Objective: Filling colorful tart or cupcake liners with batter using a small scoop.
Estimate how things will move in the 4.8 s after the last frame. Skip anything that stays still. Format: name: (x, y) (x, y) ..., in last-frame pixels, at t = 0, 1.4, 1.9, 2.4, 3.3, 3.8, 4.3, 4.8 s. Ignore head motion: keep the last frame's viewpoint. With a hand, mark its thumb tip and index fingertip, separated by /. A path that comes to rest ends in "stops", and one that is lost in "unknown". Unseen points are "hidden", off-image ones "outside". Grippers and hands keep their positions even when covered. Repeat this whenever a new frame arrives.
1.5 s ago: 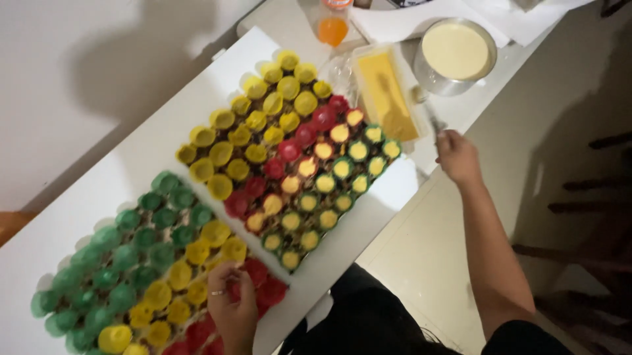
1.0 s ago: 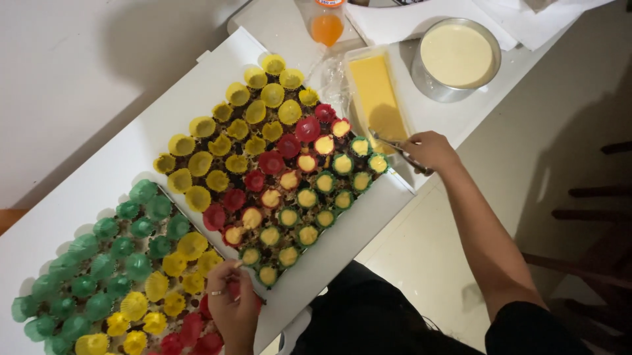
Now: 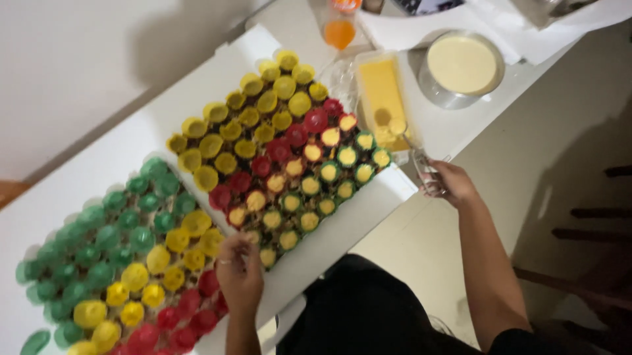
small metal batter scoop: (419, 158) (418, 172) (448, 161) (307, 189) (258, 203) (252, 205) stops
left hand: (249, 247)/(245, 238) (215, 252)/(210, 246) (194, 267)/(189, 262) (169, 288)/(164, 282) (221, 200)/(217, 196) (208, 198)/(207, 192) (229, 207)/(217, 195) (230, 211)/(218, 196)
right hand: (436, 162)/(427, 167) (434, 178)/(417, 188) (465, 170)/(445, 180) (325, 190)/(313, 202) (271, 212)/(279, 215) (264, 216)/(277, 222) (265, 220)/(277, 220) (265, 222)/(278, 221)

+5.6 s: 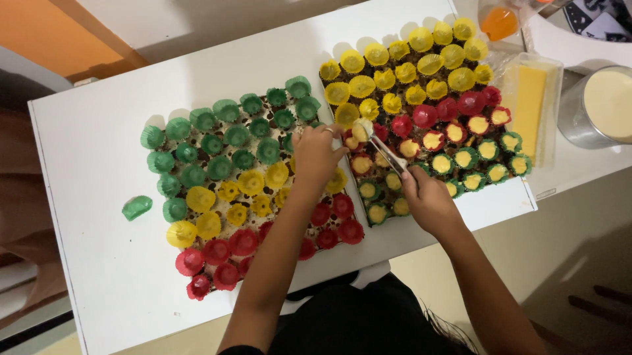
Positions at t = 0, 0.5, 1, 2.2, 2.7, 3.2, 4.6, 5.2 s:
small metal batter scoop: (388, 156) (388, 156) (390, 153) (408, 149) (410, 148) (412, 147) (626, 160) (545, 151)
left hand: (346, 151)/(339, 134) (319, 173)/(310, 159) (303, 195)/(291, 180) (312, 184)/(310, 172) (311, 187)/(308, 175) (312, 187)/(309, 176) (374, 127)/(371, 127) (363, 151)/(354, 128)
right hand: (404, 174)/(404, 178) (402, 175)/(404, 181) (405, 171)/(403, 178) (424, 168)/(429, 182) (426, 167)/(430, 181) (425, 163)/(429, 179) outside/(605, 171) (553, 156)/(555, 153)

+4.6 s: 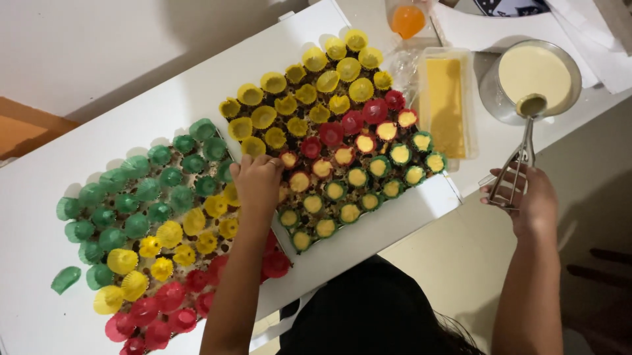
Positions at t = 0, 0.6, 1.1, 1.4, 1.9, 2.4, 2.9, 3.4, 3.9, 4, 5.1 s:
small metal batter scoop: (522, 153) (460, 152) (451, 166) (455, 166) (453, 174) (453, 180) (454, 179) (488, 168) (364, 173) (351, 170) (336, 166)
left hand: (280, 164)/(278, 164) (257, 198)/(239, 178) (242, 214)/(220, 203) (246, 215)/(225, 205) (253, 217)/(234, 203) (257, 222)/(239, 210) (275, 228)/(261, 215) (260, 242)/(251, 231) (243, 262)/(236, 249) (239, 264)/(233, 252) (222, 269)/(216, 257)
right hand: (535, 169)/(510, 165) (467, 156)/(471, 152) (453, 155)/(451, 165) (476, 165)/(463, 173) (472, 178)/(457, 188) (470, 190)/(455, 200) (470, 189)/(454, 199) (501, 182)/(480, 187) (385, 181)/(366, 191) (369, 178)/(355, 188) (346, 181)/(358, 192)

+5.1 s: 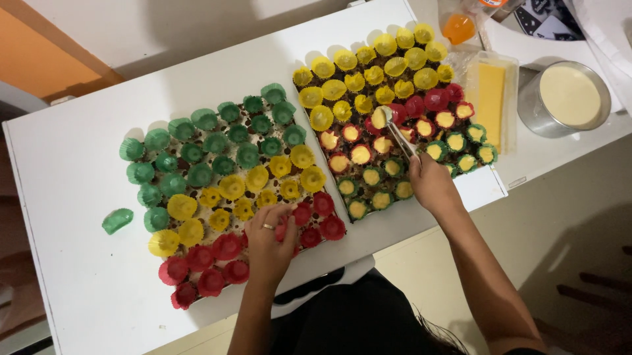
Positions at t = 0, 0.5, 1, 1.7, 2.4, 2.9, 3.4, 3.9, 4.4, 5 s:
small metal batter scoop: (401, 141) (402, 141) (407, 139) (412, 142) (418, 129) (417, 131) (418, 128) (417, 128) (417, 129) (427, 139)
left hand: (293, 222)/(290, 208) (292, 221)/(290, 209) (293, 221)/(291, 208) (294, 221)/(292, 210) (325, 176)/(327, 166) (369, 119)/(380, 112) (367, 124)/(371, 122) (361, 124)/(367, 113) (305, 185)/(305, 171) (303, 193)/(301, 184)
right hand: (412, 156)/(418, 169) (414, 156)/(418, 170) (418, 156)/(419, 174) (421, 157)/(419, 176) (428, 147)/(433, 160) (429, 144)/(434, 162) (432, 143)/(438, 162) (428, 145)/(436, 165) (429, 144)/(436, 164) (444, 143)/(433, 166)

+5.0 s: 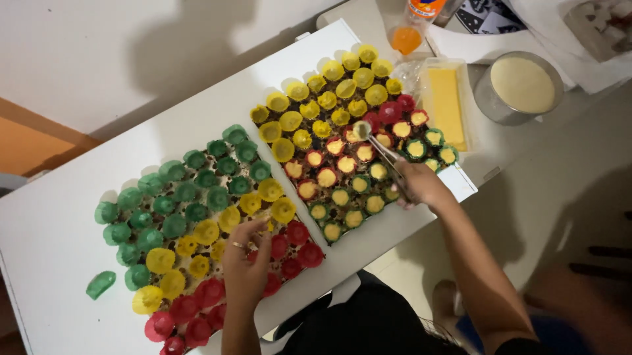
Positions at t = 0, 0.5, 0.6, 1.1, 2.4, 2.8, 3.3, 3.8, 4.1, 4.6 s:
small metal batter scoop: (385, 156) (498, 145) (504, 157) (468, 154) (454, 170) (464, 171) (461, 168) (464, 165) (463, 168) (471, 149)
left hand: (266, 234)/(263, 225) (282, 228)/(282, 219) (285, 225)/(283, 217) (328, 207)/(326, 200) (336, 210)/(335, 200) (329, 214)/(327, 204) (324, 219)/(323, 210) (325, 223)/(325, 213) (322, 221)/(321, 213) (319, 226)/(320, 217)
right hand: (401, 158)/(397, 181) (510, 154)/(489, 160) (517, 161)/(497, 168) (473, 166)/(476, 166) (473, 176)/(458, 179) (478, 178)/(465, 183) (477, 175)/(464, 180) (478, 173)/(467, 179) (480, 176)/(462, 180) (490, 156)/(464, 162)

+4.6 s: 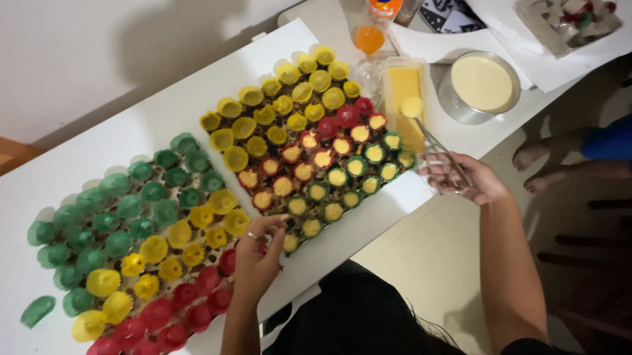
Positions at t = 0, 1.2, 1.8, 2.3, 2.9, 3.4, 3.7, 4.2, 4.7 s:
small metal batter scoop: (434, 146) (356, 141) (357, 140) (358, 139) (365, 133) (387, 136) (445, 145) (431, 147) (429, 159)
left hand: (280, 229)/(282, 220) (249, 250)/(250, 239) (248, 251)/(249, 239) (252, 250)/(251, 239) (250, 250)/(250, 239) (293, 189)/(294, 178) (338, 150)/(339, 136) (301, 216)/(299, 211) (303, 210)/(301, 201)
right hand: (452, 152)/(429, 159) (368, 154)/(375, 160) (369, 153)/(377, 162) (370, 153)/(376, 161) (379, 150)/(379, 164) (405, 145)/(387, 156) (462, 157)/(435, 161) (437, 155)/(438, 163) (448, 157)/(439, 170)

